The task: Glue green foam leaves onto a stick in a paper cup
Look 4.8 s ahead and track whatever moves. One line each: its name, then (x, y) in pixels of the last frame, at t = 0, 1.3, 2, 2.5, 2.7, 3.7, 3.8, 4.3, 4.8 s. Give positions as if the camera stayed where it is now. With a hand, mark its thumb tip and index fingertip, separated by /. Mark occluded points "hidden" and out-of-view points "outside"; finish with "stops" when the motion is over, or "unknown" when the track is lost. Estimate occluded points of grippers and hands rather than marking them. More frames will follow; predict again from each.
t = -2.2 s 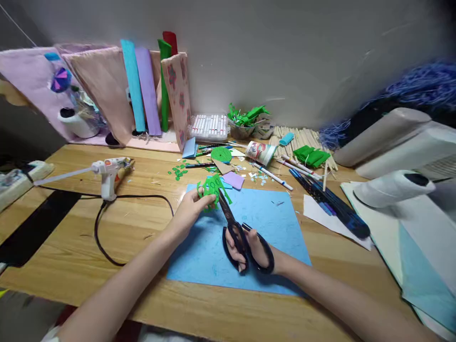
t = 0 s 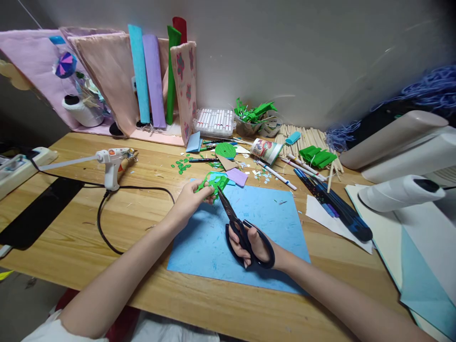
green foam sheet with leaf-shaped holes: (215, 184) (220, 185) (222, 189) (222, 192) (221, 193) (219, 190) (221, 190) (225, 194) (221, 195)
left hand: (217, 188)/(212, 192) (217, 188)/(205, 178) (220, 193)/(209, 179) (219, 189)/(209, 178) (218, 186)/(209, 177) (218, 191)/(212, 179) (217, 190)/(211, 178) (218, 196)/(212, 185) (214, 191)/(210, 181)
right hand: (253, 231)/(234, 244) (258, 219)/(234, 243) (259, 221)/(235, 243) (257, 225)/(236, 243) (257, 228)/(236, 244) (255, 231)/(237, 244) (256, 231)/(236, 244) (259, 229)/(235, 244) (256, 232)/(236, 245)

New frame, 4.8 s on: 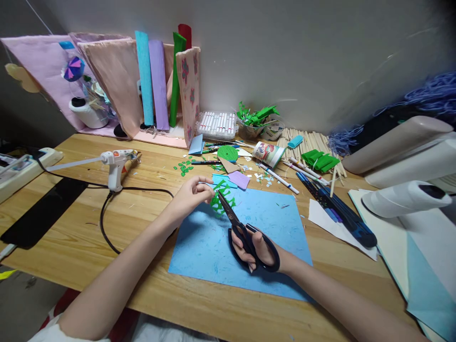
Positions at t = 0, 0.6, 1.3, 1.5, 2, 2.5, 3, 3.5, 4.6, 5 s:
green foam sheet with leaf-shaped holes: (223, 198) (218, 204) (219, 183) (222, 182) (211, 172) (209, 173) (214, 183) (215, 181) (223, 183) (226, 185)
left hand: (216, 193)/(213, 183) (183, 168)/(183, 166) (218, 189)/(215, 193) (216, 185)/(215, 187) (216, 183)/(210, 185) (216, 184)/(208, 192) (227, 193)/(223, 192) (224, 190)/(221, 192) (219, 192)/(214, 195) (219, 193)/(214, 196)
right hand: (259, 235)/(238, 248) (255, 230)/(236, 246) (261, 219)/(236, 244) (256, 224)/(234, 249) (252, 223)/(231, 247) (255, 222)/(231, 247) (259, 225)/(233, 243) (257, 233)/(236, 243) (260, 233)/(234, 247) (256, 235)/(235, 246)

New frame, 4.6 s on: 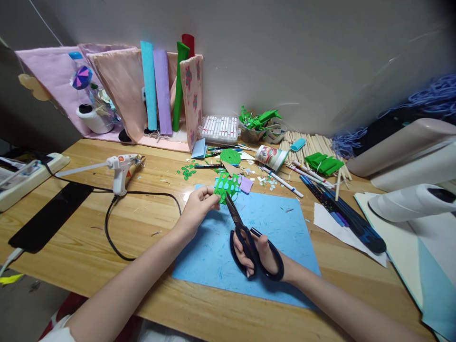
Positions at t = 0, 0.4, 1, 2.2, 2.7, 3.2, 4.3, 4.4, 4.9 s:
green foam sheet with leaf-shaped holes: (227, 187) (231, 190) (231, 200) (228, 198) (229, 195) (229, 202) (222, 207) stops
left hand: (223, 196)/(218, 199) (223, 197)/(218, 200) (222, 190)/(219, 191) (221, 186)/(213, 184) (224, 193)/(221, 200) (227, 199)/(222, 204) (222, 199)/(218, 204) stops

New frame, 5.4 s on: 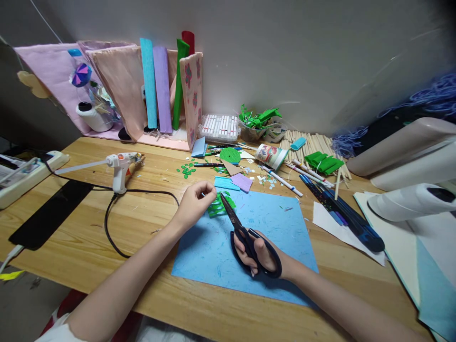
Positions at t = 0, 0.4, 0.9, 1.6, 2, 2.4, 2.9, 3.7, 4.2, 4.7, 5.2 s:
black scissors: (243, 235) (244, 230) (249, 222) (241, 228) (243, 228) (243, 228) (244, 229) (244, 231) (245, 233) (244, 233) (246, 227)
green foam sheet with leaf-shaped holes: (219, 204) (219, 204) (224, 209) (215, 193) (223, 200) (224, 201) (226, 203) (222, 203) (221, 198) (215, 193) (222, 186)
left hand: (217, 193)/(214, 199) (184, 171)/(184, 173) (227, 210)/(227, 198) (219, 185)/(210, 193) (227, 193)/(219, 199) (229, 194)/(221, 200) (232, 196)/(222, 202) (227, 196)/(220, 202) (225, 194)/(217, 200) (213, 184)/(206, 178) (228, 198)/(227, 205)
right hand: (260, 241)/(241, 252) (264, 232)/(240, 247) (272, 216)/(244, 237) (258, 221)/(234, 249) (257, 221)/(232, 245) (260, 221)/(233, 245) (262, 229)/(238, 245) (267, 237)/(238, 249) (263, 238)/(238, 249) (259, 241)/(240, 251) (261, 231)/(240, 243)

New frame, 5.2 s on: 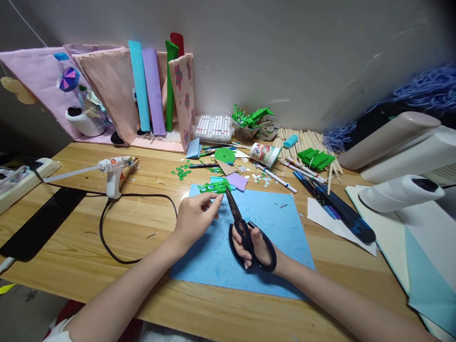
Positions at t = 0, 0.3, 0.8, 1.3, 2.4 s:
black scissors: (242, 226) (239, 229) (238, 231) (235, 232) (233, 233)
left hand: (223, 198)/(222, 205) (223, 191)/(216, 197) (228, 197)/(217, 202) stops

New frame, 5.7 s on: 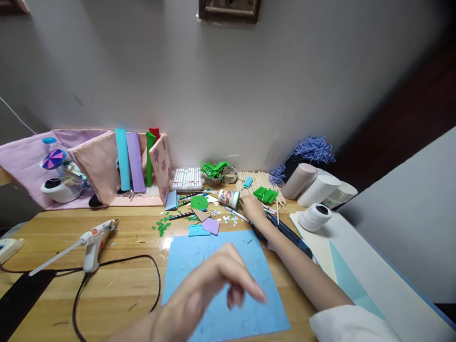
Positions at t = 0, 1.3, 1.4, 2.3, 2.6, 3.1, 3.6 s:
printed paper cup with stick: (229, 199) (171, 233) (172, 233) (221, 212) (247, 206) (236, 204) (225, 208)
left hand: (203, 296)/(239, 302) (166, 246)/(169, 240) (167, 245)/(169, 239) (222, 233)/(229, 240) (222, 238)/(225, 239) (208, 227)/(211, 223) (213, 206)/(218, 206)
right hand: (242, 201)/(240, 204) (171, 254)/(176, 269) (174, 253)/(176, 271) (224, 234)/(222, 245) (251, 223)/(249, 227) (237, 218)/(237, 224) (225, 220)/(225, 226)

